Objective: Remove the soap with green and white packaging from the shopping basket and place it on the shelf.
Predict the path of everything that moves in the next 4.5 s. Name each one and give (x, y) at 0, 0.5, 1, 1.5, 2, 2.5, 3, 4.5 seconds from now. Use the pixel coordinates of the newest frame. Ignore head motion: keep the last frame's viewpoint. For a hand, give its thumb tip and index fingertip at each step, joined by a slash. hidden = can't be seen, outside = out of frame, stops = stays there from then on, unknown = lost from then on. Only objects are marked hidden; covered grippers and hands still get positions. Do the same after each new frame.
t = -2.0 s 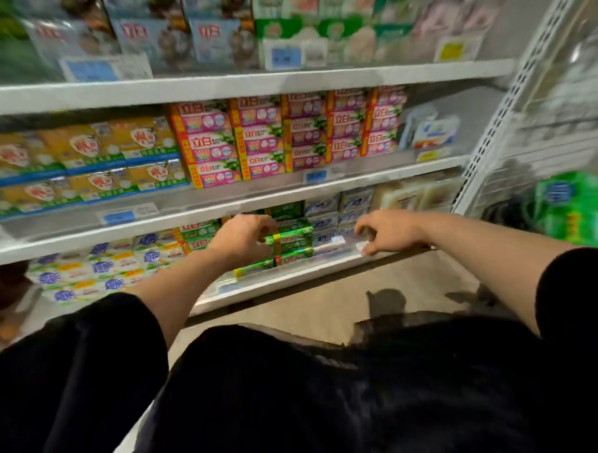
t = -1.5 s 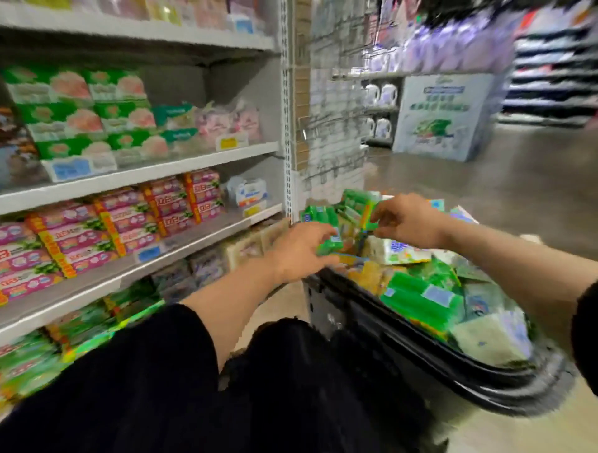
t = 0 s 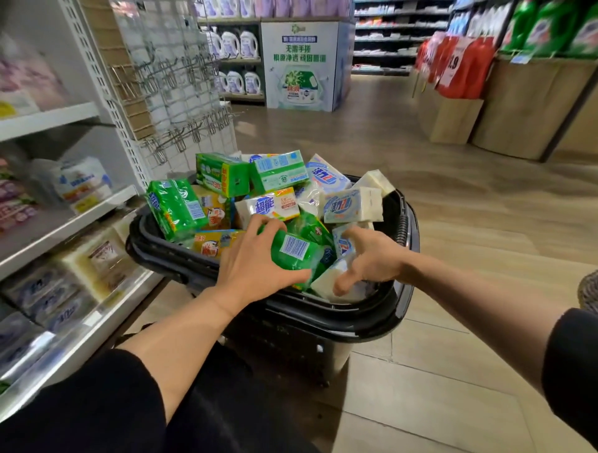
green soap pack with blue logo: (295, 254) (155, 216) outside outside outside outside outside outside
white and blue soap pack: (338, 283) (246, 203) (22, 259) (20, 363) (24, 355) (1, 350) (13, 339) (16, 330)
left hand: (312, 272)/(287, 230) (184, 236)/(138, 188) outside outside outside outside outside outside
right hand: (332, 292)/(336, 244) (238, 251)/(247, 161) (30, 300)/(10, 204) (33, 392)/(4, 342) (49, 351)/outside (6, 372)/outside (35, 334)/(20, 323) outside

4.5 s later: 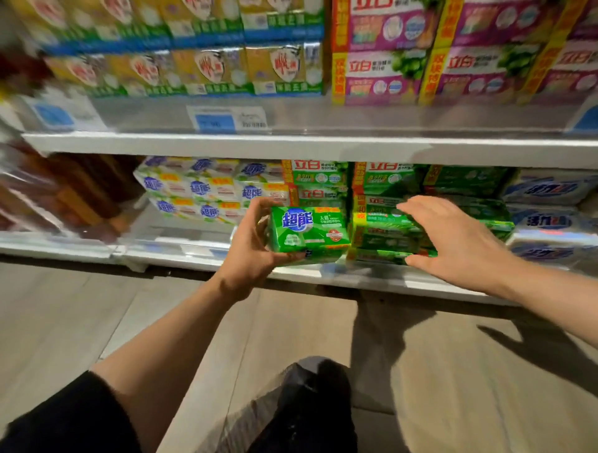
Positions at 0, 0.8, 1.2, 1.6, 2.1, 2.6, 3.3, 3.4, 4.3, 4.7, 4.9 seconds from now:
green soap pack with blue logo: (310, 231) (322, 238) (320, 233) (320, 228) (315, 231) (277, 222) outside outside outside outside outside
left hand: (306, 257)/(284, 212) (323, 240)/(310, 211) (311, 241)/(303, 201) (306, 241)/(314, 201) (302, 251)/(304, 207) (247, 223)/(251, 199) outside outside outside outside outside
right hand: (401, 258)/(396, 201) (401, 280)/(396, 217) (403, 281)/(396, 217) (403, 278)/(396, 215) (403, 279)/(396, 216) (370, 242)/(352, 198) outside outside outside outside outside

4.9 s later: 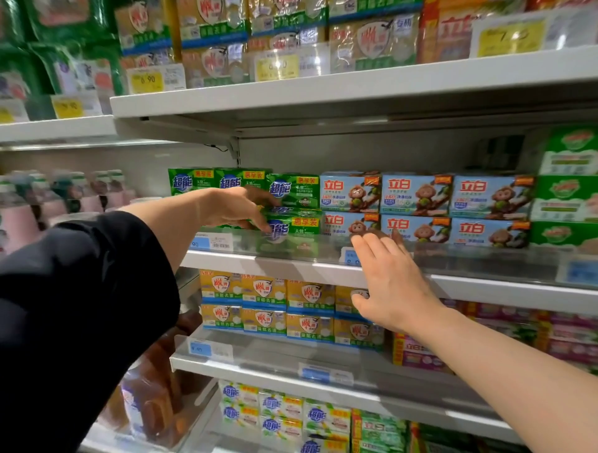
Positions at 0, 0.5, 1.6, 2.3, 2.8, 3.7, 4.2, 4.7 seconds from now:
white soap pack with blue logo and yellow-green trim: hidden hidden hidden hidden hidden outside (314, 451) (312, 435)
left hand: (268, 231)/(285, 208) (361, 290)/(355, 257) unknown
right hand: (347, 289)/(348, 230) (461, 339)/(457, 265) unknown

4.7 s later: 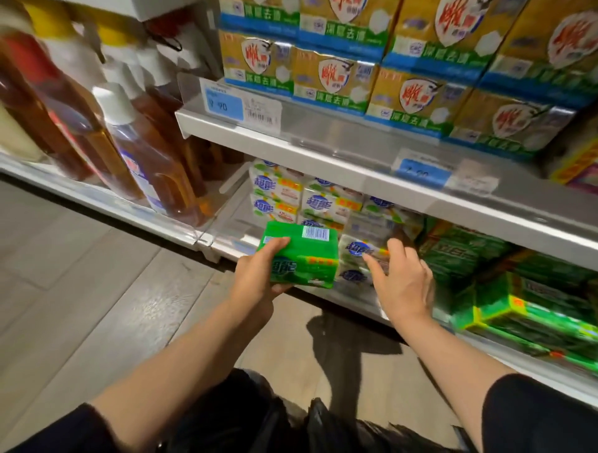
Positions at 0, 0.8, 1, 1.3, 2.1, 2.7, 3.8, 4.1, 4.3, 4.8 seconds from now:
green soap pack with blue logo: (300, 254) (295, 156) outside hidden outside outside outside outside outside outside
white soap pack with blue logo and yellow-green trim: (367, 243) (381, 253) stops
left hand: (288, 242)/(283, 245) (298, 128)/(276, 126) unknown
right hand: (367, 261)/(389, 259) (497, 120)/(539, 59) unknown

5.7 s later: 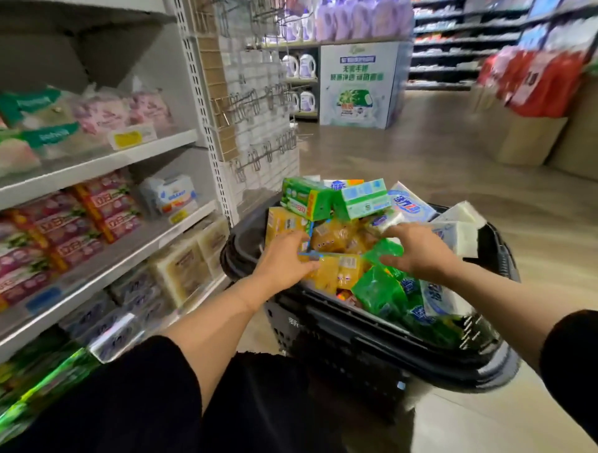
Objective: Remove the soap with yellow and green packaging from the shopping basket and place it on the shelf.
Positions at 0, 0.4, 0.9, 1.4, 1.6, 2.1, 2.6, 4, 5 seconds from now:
yellow and green soap pack: (320, 273) (320, 273) (312, 258) (299, 231) (258, 226) outside hidden outside outside
green soap pack with blue logo: (378, 290) (378, 290) (378, 287) (363, 241) (321, 224) outside outside outside outside
left hand: (321, 266)/(307, 239) (334, 264)/(300, 244) (326, 256)/(301, 220) (290, 213)/(282, 215) (252, 204)/(239, 210) outside unknown
right hand: (378, 260)/(381, 238) (391, 318)/(373, 264) (386, 308)/(373, 264) (364, 251)/(367, 218) (319, 230)/(330, 198) outside outside outside outside

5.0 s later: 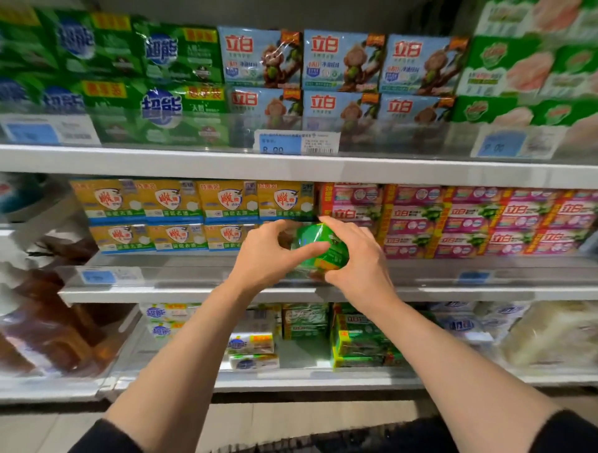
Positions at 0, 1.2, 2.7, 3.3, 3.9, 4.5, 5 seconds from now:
green soap pack with blue logo: (86, 107) (86, 107) (86, 107) (86, 107) (86, 107) (99, 106) (71, 93)
green soap pack with blue logo: (322, 247) outside outside outside (3, 91) (16, 86) (1, 91)
left hand: (331, 245)/(308, 230) outside/(4, 80) (26, 145)/outside (31, 148)/outside (25, 149)/outside (47, 88)/(1, 55) (22, 96)/outside
right hand: (325, 272)/(322, 213) outside/(65, 32) outside outside outside/(32, 70) (81, 101)/(122, 75) (58, 74)/(118, 61)

